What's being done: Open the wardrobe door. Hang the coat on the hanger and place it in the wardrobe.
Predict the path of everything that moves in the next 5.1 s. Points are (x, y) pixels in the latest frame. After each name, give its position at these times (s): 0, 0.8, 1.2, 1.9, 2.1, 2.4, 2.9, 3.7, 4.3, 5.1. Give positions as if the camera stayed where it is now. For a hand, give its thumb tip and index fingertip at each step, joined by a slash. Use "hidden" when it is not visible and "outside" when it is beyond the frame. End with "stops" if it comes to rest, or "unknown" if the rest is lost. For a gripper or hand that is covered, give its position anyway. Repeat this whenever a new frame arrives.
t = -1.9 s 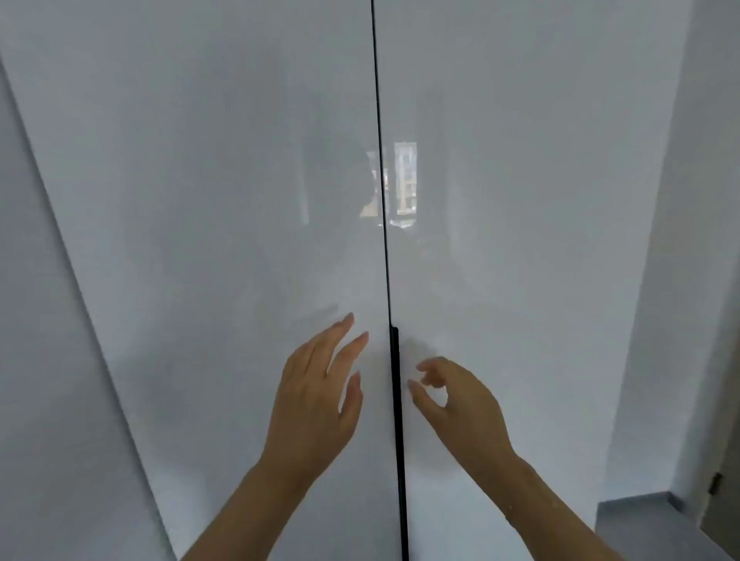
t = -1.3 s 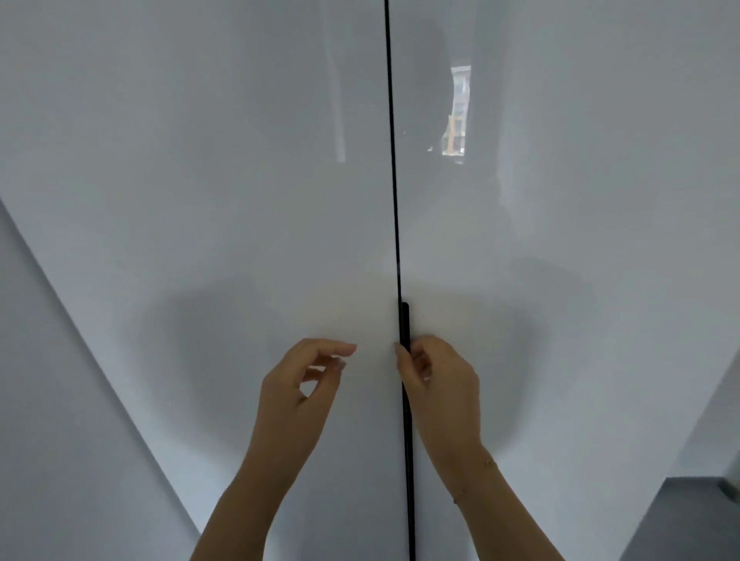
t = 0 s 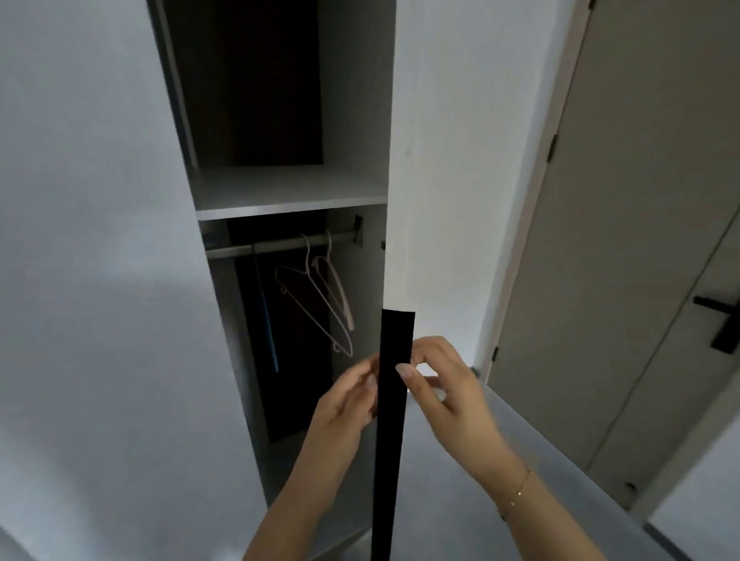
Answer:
white wardrobe door with black handle: (400, 243) (472, 265) (390, 339) (390, 339) (390, 339) (390, 339) (390, 339) hidden hidden hidden
plain white wardrobe door: (110, 301) (110, 301) (110, 301) (110, 301) (110, 301) (127, 257) (122, 279) outside outside hidden
left hand: (376, 378)/(391, 352) (576, 365)/(562, 324) (517, 398)/(520, 357) (196, 438)/(197, 405) (179, 382)/(170, 359) (177, 320)/(157, 304) (185, 364)/(161, 346) outside outside unknown
right hand: (397, 363)/(392, 371) (600, 342)/(571, 353) (616, 419)/(613, 403) (295, 402)/(288, 382) (247, 350)/(240, 337) (212, 292)/(200, 295) (215, 347)/(194, 353) outside outside unknown

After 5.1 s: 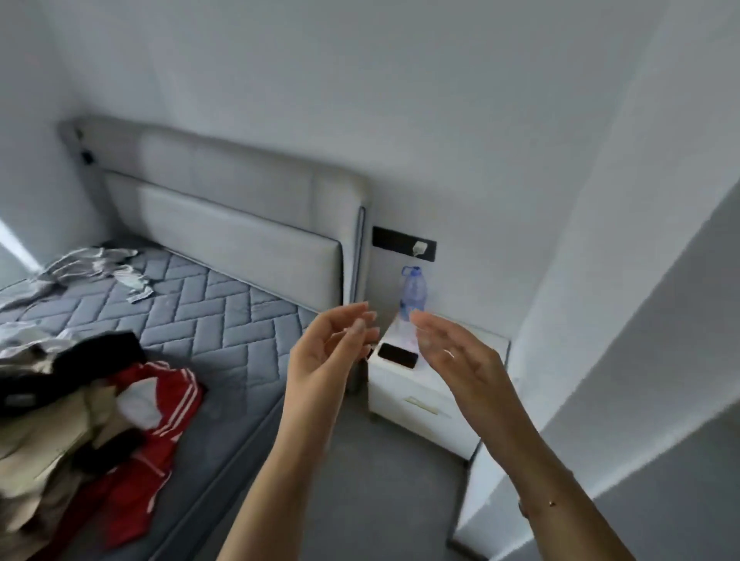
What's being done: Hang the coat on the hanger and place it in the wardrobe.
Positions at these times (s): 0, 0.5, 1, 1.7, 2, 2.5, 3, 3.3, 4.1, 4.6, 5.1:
tan and black coat: (52, 434) (52, 434) (52, 434) (52, 434) (45, 440) (61, 447) (83, 449) (74, 438) (25, 382) (48, 403) outside
left hand: (365, 323)/(371, 310) (88, 350)/(97, 338) (47, 295)/(43, 287) outside outside outside (55, 363)/(55, 369) (43, 350)/(38, 349) outside outside outside
right hand: (423, 342)/(407, 311) (138, 343)/(129, 327) (90, 290)/(76, 285) outside outside outside (85, 343)/(81, 352) (29, 343)/(32, 353) outside outside outside

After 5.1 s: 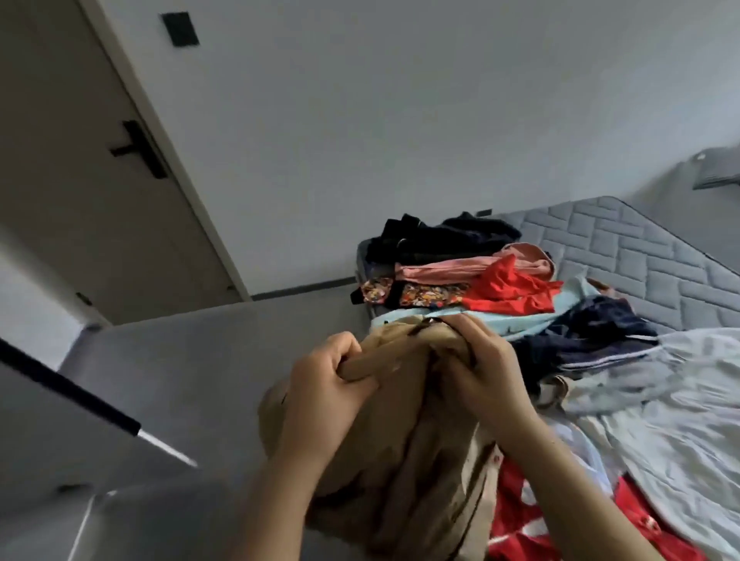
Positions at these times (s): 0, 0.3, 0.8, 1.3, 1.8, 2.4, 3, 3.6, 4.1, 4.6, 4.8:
tan and black coat: (393, 440) (303, 456) (133, 516) outside outside outside outside outside outside outside outside
left hand: (387, 364)/(353, 379) (184, 427)/(192, 419) outside outside outside outside outside outside outside outside outside
right hand: (439, 353)/(421, 322) (305, 355)/(261, 325) outside outside outside outside outside outside outside outside outside

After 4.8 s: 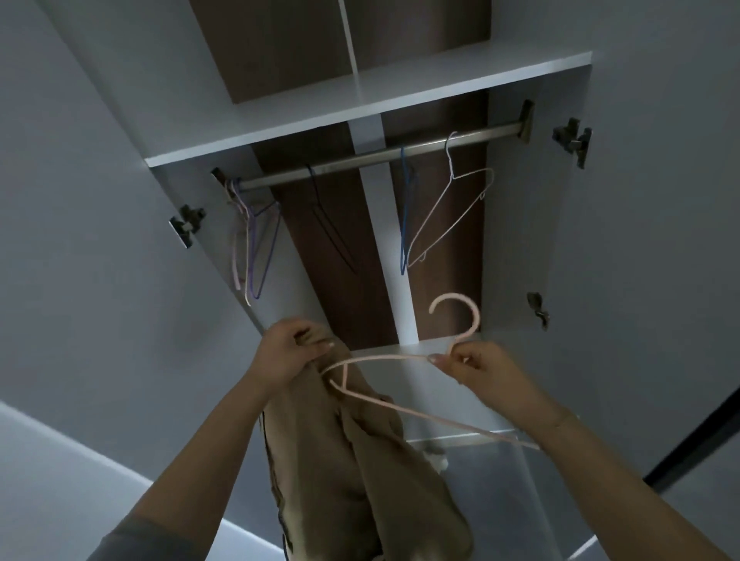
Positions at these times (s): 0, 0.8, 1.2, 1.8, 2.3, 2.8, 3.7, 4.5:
tan and black coat: (353, 463) (374, 545) (374, 545) (380, 549) (362, 492) (332, 437) (274, 408) (286, 399)
pink plastic hanger: (430, 387) (356, 437) (379, 460) (401, 498) (412, 484) (368, 404) (308, 243) (275, 294)
left hand: (331, 343)/(320, 347) (245, 431)/(262, 439) (327, 495)/(325, 492) (346, 508)/(330, 505) (335, 451)/(335, 447) (333, 340)/(339, 351) (234, 238)/(228, 265) (193, 284)/(188, 305)
right hand: (431, 354)/(463, 382) (364, 415)/(374, 441) (386, 442)/(392, 467) (406, 484)/(411, 504) (422, 473)/(420, 489) (358, 390)/(363, 412) (371, 348)/(365, 324) (421, 252)/(422, 255)

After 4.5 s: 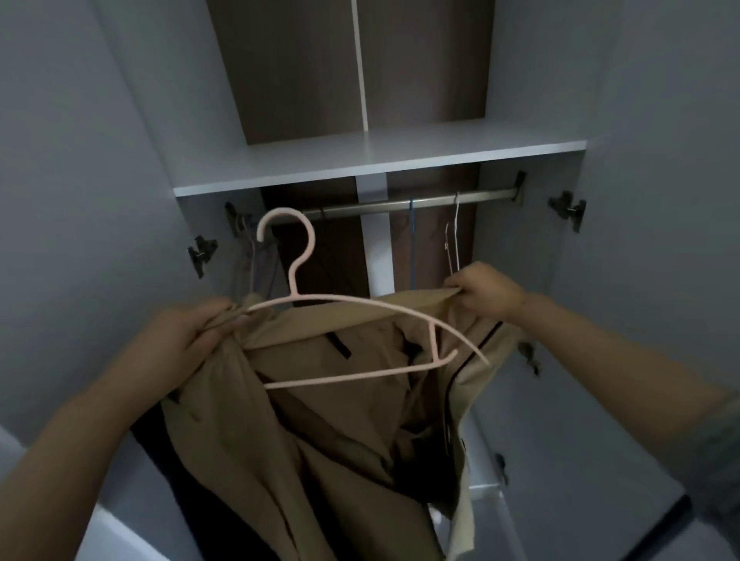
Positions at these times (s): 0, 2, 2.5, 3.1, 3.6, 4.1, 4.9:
tan and black coat: (324, 440) (420, 143) (408, 150) (402, 154) (404, 171) (408, 188) (399, 222)
pink plastic hanger: (318, 330) (407, 31) (396, 85) (390, 114) (392, 114) (402, 93) hidden
left hand: (248, 314)/(234, 336) (344, 12)/(351, 23) unknown
right hand: (447, 297)/(446, 300) (485, 17)/(481, 49) unknown

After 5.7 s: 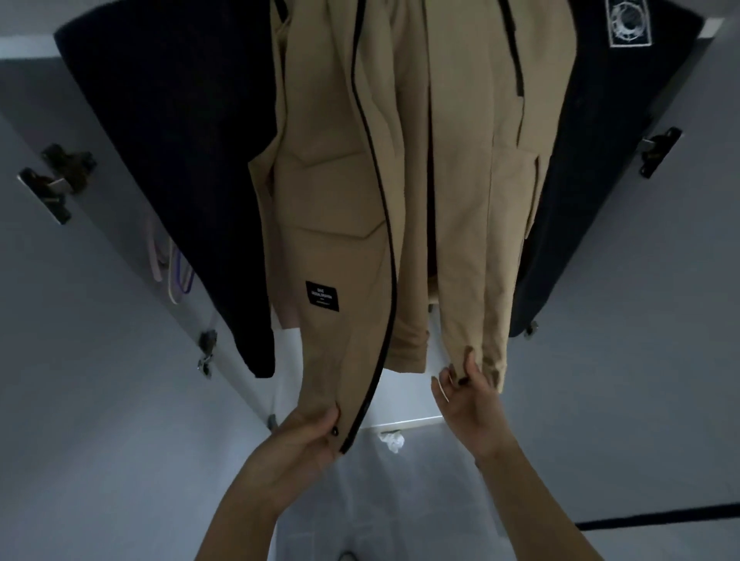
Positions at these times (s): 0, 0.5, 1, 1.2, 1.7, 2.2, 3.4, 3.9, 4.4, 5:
tan and black coat: (387, 174) (421, 188) (489, 213) (492, 220) (478, 235) (461, 217) (444, 244) (428, 231) (423, 222) (405, 221)

